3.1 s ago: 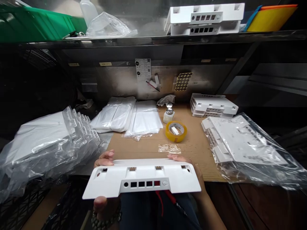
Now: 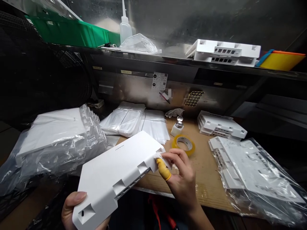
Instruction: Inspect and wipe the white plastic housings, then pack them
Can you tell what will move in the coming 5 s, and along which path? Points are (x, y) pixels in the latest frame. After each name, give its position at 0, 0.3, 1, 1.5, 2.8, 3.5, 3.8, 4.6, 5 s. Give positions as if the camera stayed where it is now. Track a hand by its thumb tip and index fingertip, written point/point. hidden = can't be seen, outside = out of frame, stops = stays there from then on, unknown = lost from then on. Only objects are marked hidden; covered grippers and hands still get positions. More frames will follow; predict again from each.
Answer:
white plastic housing: hidden (121, 176) (128, 174) (131, 172) (145, 179) (151, 184) (157, 179) (153, 170) (148, 161)
small white wiping cloth: (160, 158) (163, 156) (150, 168) (156, 166) (182, 162) (199, 165) (198, 162) (185, 167) (168, 179)
right hand: (162, 162)/(162, 158) (164, 160)/(164, 158) (153, 173)/(152, 169) (156, 174)/(156, 169) (182, 168)/(179, 160) (211, 168)/(197, 167) (204, 167)/(198, 163) (187, 176)/(184, 169) (171, 190)/(168, 180)

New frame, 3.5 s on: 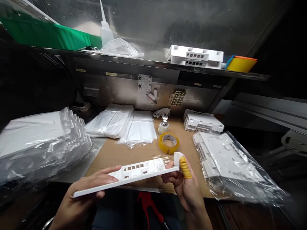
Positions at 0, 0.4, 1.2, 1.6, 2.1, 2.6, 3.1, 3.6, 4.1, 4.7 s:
white plastic housing: (129, 177) (135, 173) (132, 165) (130, 158) (123, 158) (113, 164) (113, 175) (122, 185) (129, 184) (129, 174)
small white wiping cloth: (178, 158) (177, 156) (161, 161) (144, 175) (122, 192) (167, 155) (165, 155) (159, 144) (116, 153) (156, 133)
left hand: (105, 189)/(113, 182) (114, 185)/(120, 177) (73, 177)/(94, 159) (103, 151)/(118, 140) (98, 154)/(92, 143) (79, 164)/(84, 152) (76, 174)/(77, 161) (85, 180)/(83, 162) (120, 166)/(116, 151) (106, 171)/(93, 159)
right hand: (182, 158)/(173, 159) (178, 158)/(176, 156) (161, 167)/(161, 162) (147, 182)/(146, 172) (125, 196)/(120, 195) (169, 160)/(168, 157) (167, 160)/(164, 159) (162, 145)/(160, 143) (126, 158)/(122, 153) (159, 136)/(157, 133)

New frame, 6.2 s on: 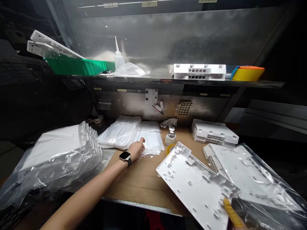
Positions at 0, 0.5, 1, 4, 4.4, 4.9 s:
white plastic housing: hidden (178, 166) (164, 161) hidden hidden hidden
clear plastic bag: (150, 138) (148, 138) (143, 140) hidden hidden hidden
left hand: (147, 148)/(146, 144) (147, 145)/(146, 142) (140, 134)/(143, 128) unknown

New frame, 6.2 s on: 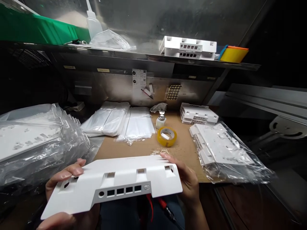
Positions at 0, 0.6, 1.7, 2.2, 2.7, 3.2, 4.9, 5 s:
white plastic housing: (115, 184) (127, 180) hidden (113, 178) (115, 173) (121, 171) (127, 179) (132, 175)
small white wiping cloth: (166, 135) (166, 135) (164, 136) (166, 129) (161, 151) (163, 153) (171, 151) (174, 150)
left hand: (53, 224)/(70, 179) (48, 225)/(83, 174) unknown
right hand: (169, 170)/(167, 157) (168, 171)/(165, 159) (166, 135)/(165, 132) (166, 130)/(166, 130) (158, 153)/(161, 153) (162, 157)/(165, 154) (171, 153)/(168, 149) (171, 152)/(171, 148)

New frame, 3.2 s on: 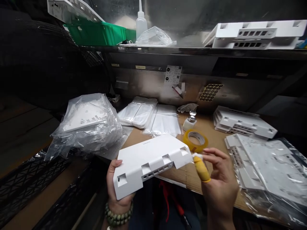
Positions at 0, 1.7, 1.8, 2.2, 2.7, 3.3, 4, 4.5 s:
white plastic housing: (150, 162) (157, 171) (161, 170) (161, 164) (170, 168) (167, 161) (161, 157) (161, 156)
small white wiping cloth: (197, 157) (205, 157) (209, 157) (228, 160) (220, 162) (214, 158) (181, 156) (174, 158)
left hand: (123, 163)/(132, 149) (103, 169)/(125, 163) (122, 165)/(134, 159) (146, 167)/(146, 161) (150, 171)/(152, 169) (153, 170)/(158, 168) (156, 171)/(165, 164) (157, 170)/(164, 164)
right hand: (194, 161)/(199, 159) (205, 159)/(200, 154) (206, 159)/(205, 155) (230, 159)/(220, 157) (226, 161)/(210, 166) (215, 160)/(211, 156) (182, 163)/(178, 161) (178, 164)/(174, 160)

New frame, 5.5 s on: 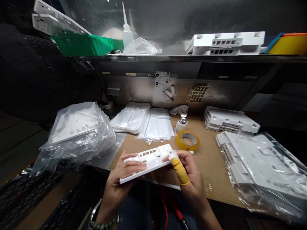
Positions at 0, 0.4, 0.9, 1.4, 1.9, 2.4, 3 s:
white plastic housing: (150, 162) (148, 155) (144, 157) (144, 154) (132, 157) (131, 163) (140, 177)
small white wiping cloth: (173, 156) (160, 174) (132, 189) (137, 183) (187, 157) (175, 162) (181, 141)
left hand: (142, 174)/(143, 166) (127, 151)/(139, 144) (130, 148)/(138, 137) (128, 148)/(136, 139) (97, 154)/(112, 146) (96, 158)/(112, 152) (105, 169)/(118, 155)
right hand: (175, 164)/(174, 159) (165, 181)/(163, 172) (141, 189)/(133, 186) (141, 188)/(136, 185) (189, 164)/(187, 160) (183, 167)/(178, 165) (186, 145)/(183, 141)

